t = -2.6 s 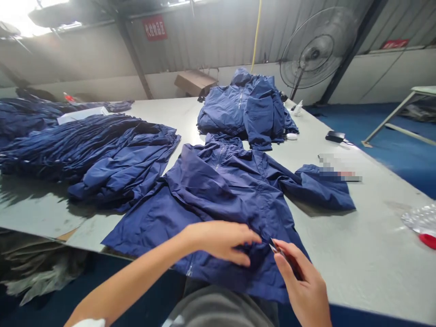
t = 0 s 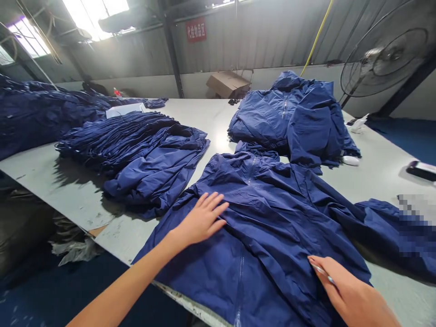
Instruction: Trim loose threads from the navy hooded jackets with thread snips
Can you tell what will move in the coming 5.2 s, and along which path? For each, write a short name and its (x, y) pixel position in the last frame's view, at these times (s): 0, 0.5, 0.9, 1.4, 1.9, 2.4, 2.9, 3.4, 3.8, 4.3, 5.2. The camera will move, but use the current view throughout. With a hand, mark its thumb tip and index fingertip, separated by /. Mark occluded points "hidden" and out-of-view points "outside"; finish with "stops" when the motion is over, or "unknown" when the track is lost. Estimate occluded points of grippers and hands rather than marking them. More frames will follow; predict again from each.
navy hooded jacket: (251, 216) (251, 222) (252, 220) (256, 225) (257, 225) (259, 224) (253, 223) (256, 227) (256, 230) (261, 237) (261, 231)
thread snips: (323, 272) (321, 278) (351, 287) (363, 293) outside outside outside (333, 297) (305, 202) (273, 226) (307, 236)
left hand: (225, 224)/(230, 208) (224, 222)/(230, 217) (231, 230)/(235, 218) (245, 236)/(249, 221) (295, 294)/(308, 276) (290, 223)/(302, 243) (245, 226)/(261, 235) (223, 235)/(226, 211) (240, 244)/(237, 247) (251, 259)/(228, 268) (227, 243)/(223, 261)
right hand: (317, 269)/(307, 261) (313, 269)/(305, 264) (336, 275)/(325, 266) (354, 277)/(342, 271) unknown

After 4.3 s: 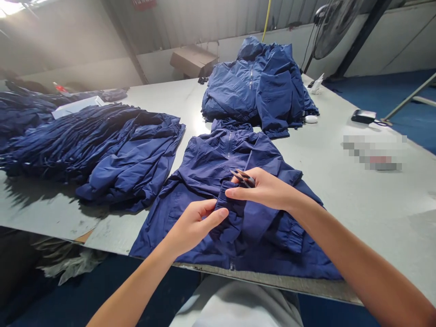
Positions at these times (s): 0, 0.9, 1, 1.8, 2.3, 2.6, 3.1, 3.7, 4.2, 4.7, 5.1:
thread snips: (243, 179) (270, 180) (273, 183) (274, 194) (280, 198) (276, 208) (276, 208) (248, 203) (246, 209) (247, 209) (253, 205)
left hand: (229, 210)/(213, 223) (208, 204)/(209, 220) (209, 205)/(212, 222) (251, 215)/(247, 199) (254, 228)/(241, 233) (265, 228)/(254, 232) (246, 208)/(243, 208) (242, 210)/(237, 209) (243, 217)/(240, 213) stops
right hand: (225, 193)/(238, 196) (250, 181)/(265, 195) (254, 184)/(266, 197) (255, 190)/(264, 205) (259, 195)/(269, 212) (253, 205)/(251, 214) (261, 202)/(266, 211) (243, 206)/(242, 200) (241, 211)/(240, 205) (242, 212)/(238, 207) (244, 208)/(243, 203)

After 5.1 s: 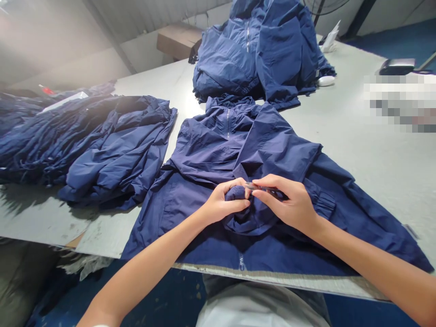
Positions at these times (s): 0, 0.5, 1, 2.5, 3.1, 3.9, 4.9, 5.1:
thread snips: (264, 189) (257, 194) (259, 192) (259, 191) (268, 172) (268, 189) (262, 187) (265, 194)
left hand: (253, 204)/(248, 198) (250, 205)/(242, 200) (249, 204)/(241, 199) (251, 205)/(244, 200) (255, 207)/(244, 203) (253, 200)/(250, 179) (256, 202)/(252, 204) (251, 198)/(253, 195)
right hand: (253, 194)/(251, 188) (251, 198)/(248, 193) (251, 196)/(249, 190) (252, 196)/(249, 191) (268, 171)/(260, 169) (251, 189)/(253, 195) (247, 188)/(261, 201) (246, 195)/(255, 199)

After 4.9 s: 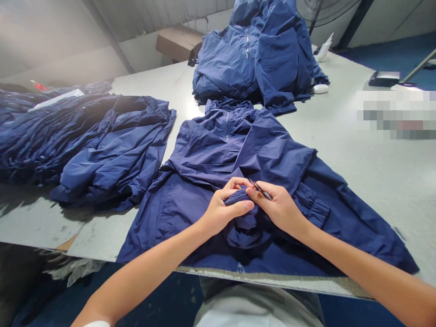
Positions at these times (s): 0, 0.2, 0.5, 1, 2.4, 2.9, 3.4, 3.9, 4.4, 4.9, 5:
thread snips: (261, 190) (263, 196) (265, 192) (252, 196) stops
left hand: (255, 204)/(251, 206) (250, 200)/(252, 197) (248, 204)/(243, 204) (248, 207)/(251, 198) (248, 208)/(250, 202) (248, 208)/(248, 202) stops
right hand: (246, 190)/(259, 203) (245, 197)/(253, 201) (254, 194)/(250, 188) (249, 201)/(242, 191) (251, 200)/(243, 191) (251, 200)/(243, 192) stops

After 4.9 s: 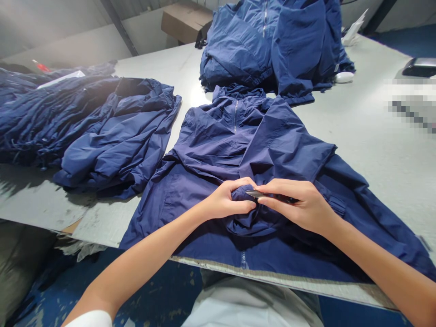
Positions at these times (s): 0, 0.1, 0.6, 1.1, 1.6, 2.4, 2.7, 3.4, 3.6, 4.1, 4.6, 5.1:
navy hooded jacket: (239, 173) (239, 173) (239, 173) (239, 172) (239, 173) (239, 172) (240, 173) (240, 172) (241, 172) (239, 174) (249, 173) (256, 172)
thread snips: (264, 194) (264, 194) (263, 195) (262, 196) (262, 195) (262, 195) (283, 176) (294, 182) (311, 176) (356, 175) (370, 227) (404, 223)
left hand: (256, 206)/(256, 201) (255, 207)/(256, 201) (254, 207)/(257, 201) (255, 206)/(257, 201) (257, 206)/(257, 201) (255, 206)/(257, 202) (261, 205)/(256, 199) (254, 198)/(250, 189) (240, 181)/(233, 187) (237, 191)/(236, 201) (259, 192)/(257, 168) (276, 180)/(270, 183)
right hand: (263, 199)/(254, 191) (262, 199)/(254, 191) (262, 200)/(254, 194) (261, 200)/(252, 192) (260, 199)/(251, 192) (260, 200)/(251, 193) (274, 175)/(268, 174) (267, 188)/(276, 192) (289, 175)/(294, 175) (322, 161)/(306, 164) (311, 200)/(295, 207) (348, 197)/(334, 219)

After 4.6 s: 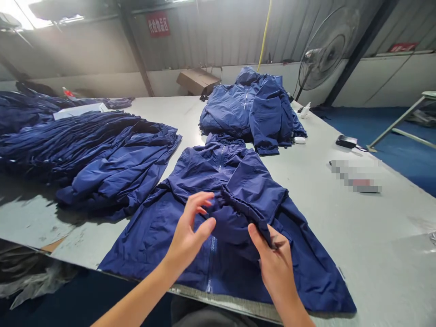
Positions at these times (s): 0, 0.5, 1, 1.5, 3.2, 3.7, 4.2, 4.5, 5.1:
navy hooded jacket: (218, 204) (222, 204) (224, 206) (220, 205) (221, 200) (222, 207) (233, 258) (231, 260) (234, 271)
thread snips: (274, 243) (290, 241) (304, 253) (307, 274) (289, 219) (291, 245) (294, 294) (250, 214) (263, 208)
left hand: (216, 217)/(219, 201) (226, 209)/(228, 212) (218, 218)/(219, 223) (144, 212)/(155, 214) (182, 222)/(176, 226) (210, 197)/(217, 186) (234, 288)/(236, 249) (235, 205)/(237, 192) (228, 189)/(230, 188)
right hand: (245, 224)/(242, 230) (264, 224)/(263, 240) (278, 238)/(273, 258) (287, 262)/(282, 261) (282, 228)/(290, 234) (249, 197)/(246, 185) (283, 275)/(270, 257) (246, 213)/(242, 202) (247, 207)/(246, 212)

